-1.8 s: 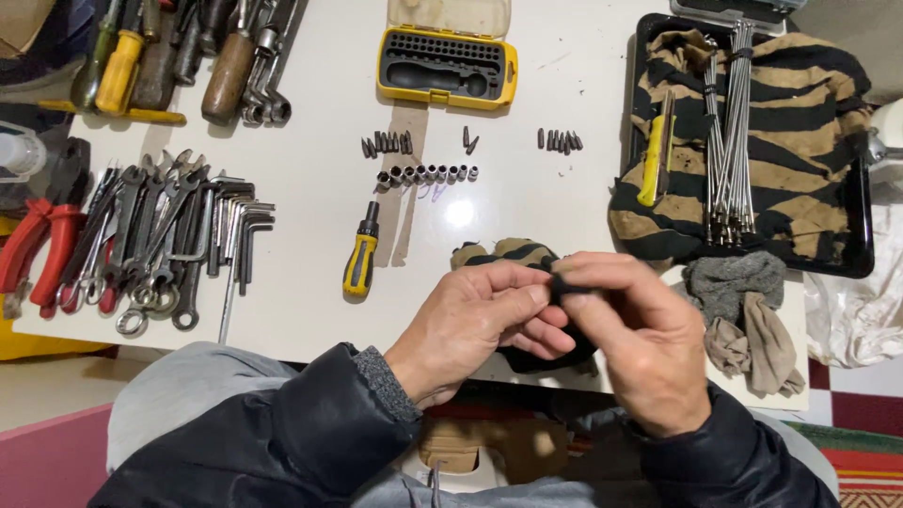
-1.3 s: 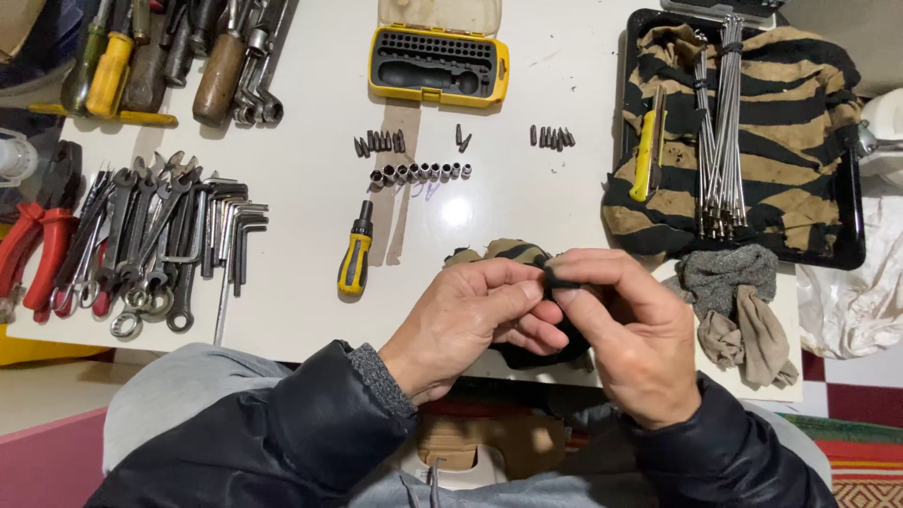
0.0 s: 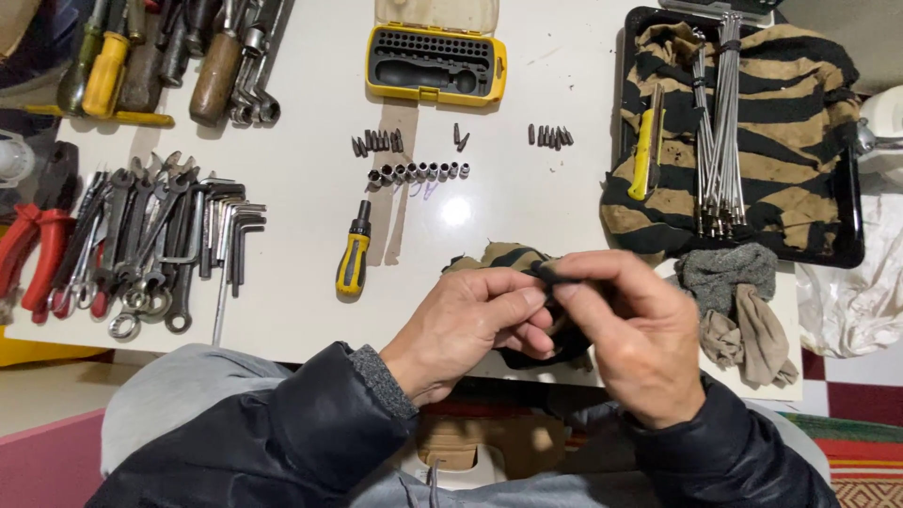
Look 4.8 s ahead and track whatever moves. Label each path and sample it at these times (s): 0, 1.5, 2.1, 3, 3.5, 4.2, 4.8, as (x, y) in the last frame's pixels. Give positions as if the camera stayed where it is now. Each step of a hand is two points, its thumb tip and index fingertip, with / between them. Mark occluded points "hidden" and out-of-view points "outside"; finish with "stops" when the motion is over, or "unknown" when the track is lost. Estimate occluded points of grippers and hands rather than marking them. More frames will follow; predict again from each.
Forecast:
small metal screwdriver bit: hidden hidden hidden (539, 278) hidden hidden (557, 295)
left hand: (541, 296)/(547, 306) (539, 297)/(544, 294) (537, 290)/(529, 304) (535, 287)/(533, 279) (532, 287)/(549, 267) (537, 304)/(554, 271) (549, 313)/(561, 287)
right hand: (563, 288)/(557, 270) (559, 283)/(548, 287) (561, 280)/(554, 284) (572, 282)/(567, 264) (555, 291)/(549, 272) (561, 291)/(550, 282) (584, 265)/(578, 256)

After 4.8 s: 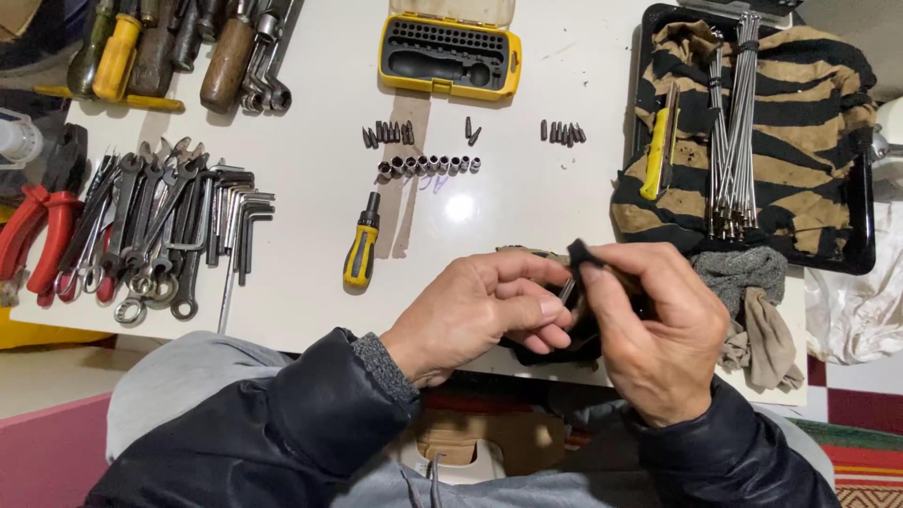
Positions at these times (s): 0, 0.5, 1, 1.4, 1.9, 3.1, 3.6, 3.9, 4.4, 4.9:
left hand: (559, 309)/(570, 283) (553, 298)/(571, 273) (550, 297)/(568, 274) (550, 294)/(569, 273) (547, 292)/(567, 269) (542, 288)/(562, 266) (542, 287)/(562, 269) (543, 291)/(565, 272) (546, 287)/(560, 282) (552, 292)/(565, 281)
right hand: (596, 261)/(591, 253) (590, 272)/(587, 261) (587, 272)/(583, 262) (588, 271)/(585, 260) (580, 282)/(572, 269) (594, 268)/(588, 253) (591, 276)/(585, 265) (595, 263)/(596, 250) (578, 276)/(575, 265) (601, 264)/(602, 255)

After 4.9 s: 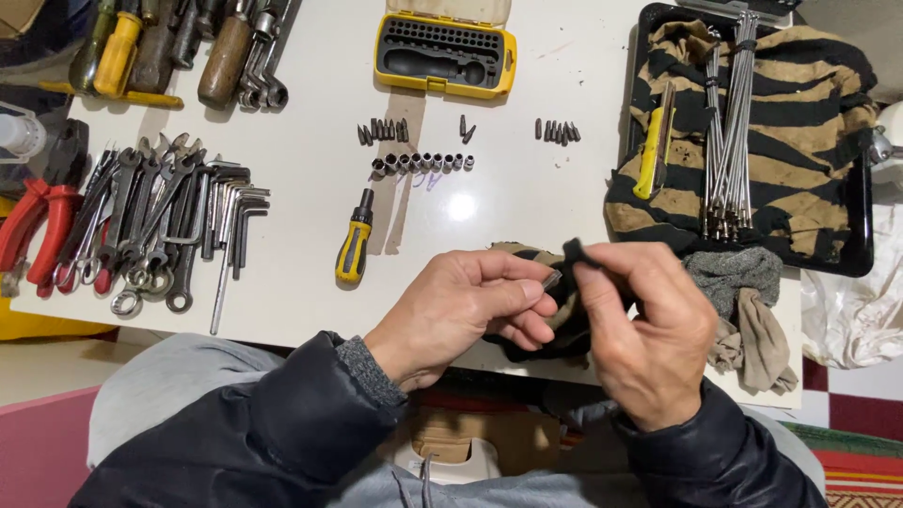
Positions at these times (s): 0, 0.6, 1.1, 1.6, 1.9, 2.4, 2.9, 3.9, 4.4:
left hand: (539, 290)/(553, 279) (534, 284)/(554, 270) (538, 285)/(560, 268) (530, 279)/(550, 264) (526, 287)/(547, 275) (522, 281)/(535, 269) (526, 286)/(536, 281) (539, 292)/(539, 298) (538, 292)/(541, 305)
right hand: (587, 262)/(588, 253) (589, 281)/(588, 265) (579, 282)/(578, 268) (562, 286)/(559, 271) (588, 261)/(589, 247) (580, 264)/(579, 248) (588, 262)/(582, 245) (562, 269)/(560, 264) (560, 278)/(558, 264)

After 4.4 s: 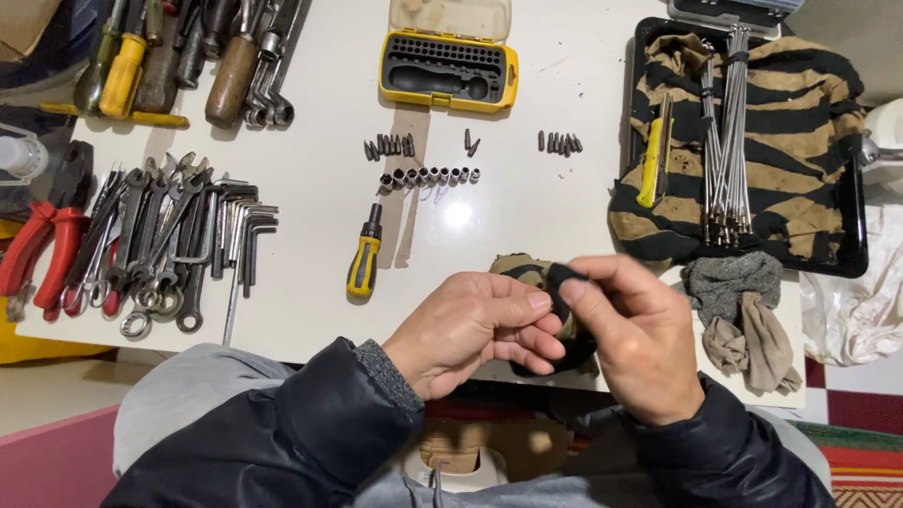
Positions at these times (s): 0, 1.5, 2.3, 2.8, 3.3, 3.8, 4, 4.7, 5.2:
black and tan striped rag: (567, 316) (555, 322) (564, 313) (560, 311) (546, 296) (552, 296) (544, 302) (553, 303) (556, 304)
small metal screwdriver bit: hidden (544, 287) hidden hidden hidden hidden hidden hidden (535, 266)
left hand: (550, 303)/(553, 316) (544, 302)/(538, 305) (533, 285)/(533, 302) (538, 285)/(541, 298) (491, 247)/(500, 260) (517, 263)/(526, 276) (525, 278)/(540, 281) (533, 280)/(527, 276) (528, 279)/(542, 256)
right hand: (570, 288)/(568, 275) (564, 289)/(553, 290) (603, 266)/(598, 251) (592, 272)/(582, 253) (601, 301)/(589, 289) (581, 288)/(579, 269) (547, 298)/(539, 272) (565, 297)/(562, 277) (570, 288)/(574, 268)

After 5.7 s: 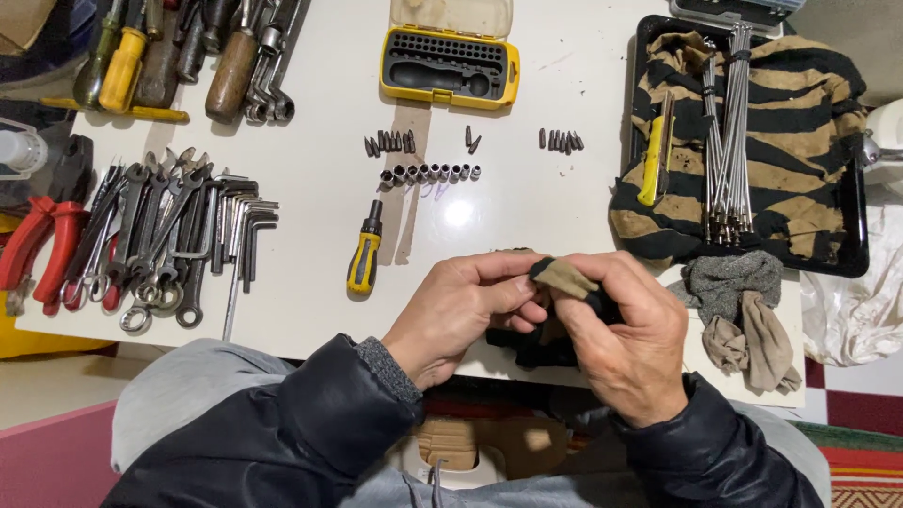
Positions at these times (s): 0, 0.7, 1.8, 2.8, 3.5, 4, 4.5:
left hand: (532, 285)/(552, 263) (524, 289)/(551, 264) (544, 289)/(559, 284) (543, 292)/(555, 279) (536, 281)/(557, 274) (537, 282)/(556, 270) (539, 286)/(557, 280)
right hand: (570, 291)/(557, 272) (558, 300)/(548, 288) (579, 282)/(574, 264) (583, 273)/(578, 260) (565, 291)/(563, 273) (574, 292)/(571, 269) (565, 293)/(562, 274)

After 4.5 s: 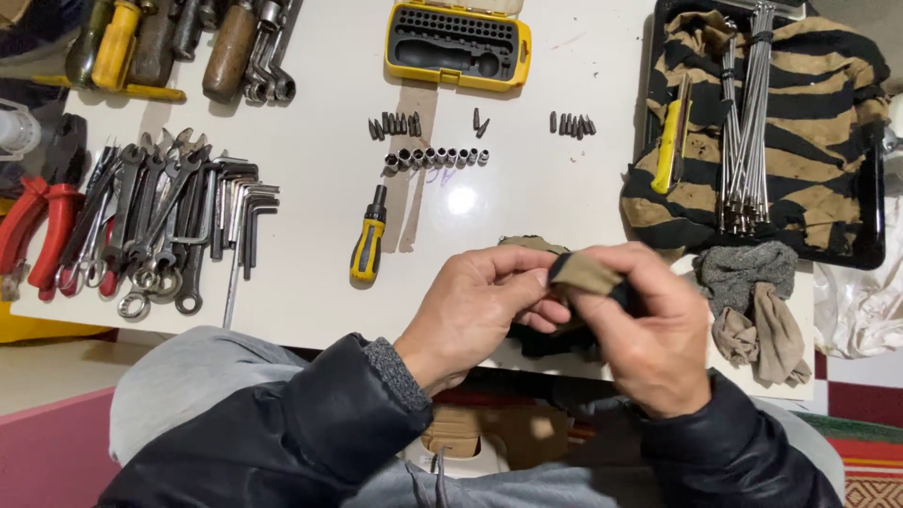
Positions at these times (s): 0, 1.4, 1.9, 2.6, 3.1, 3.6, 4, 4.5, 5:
black and tan striped rag: (573, 294) (593, 292) (591, 303) (570, 304) (585, 297) (577, 306) (578, 303) (585, 302) (577, 307)
left hand: (550, 276)/(567, 270) (556, 294)/(544, 282) (566, 292)/(560, 285) (551, 289)/(547, 280) (545, 282)/(574, 265) (545, 277)/(578, 267) (544, 277)/(570, 264) (545, 282)/(576, 264) (552, 285)/(570, 271)
right hand: (577, 283)/(574, 264) (632, 245)/(620, 254) (596, 276)/(585, 272) (577, 280)/(579, 287) (609, 267)/(608, 234) (580, 296)/(579, 270) (589, 281)/(588, 264) (607, 278)/(602, 260) (590, 293)/(583, 272)

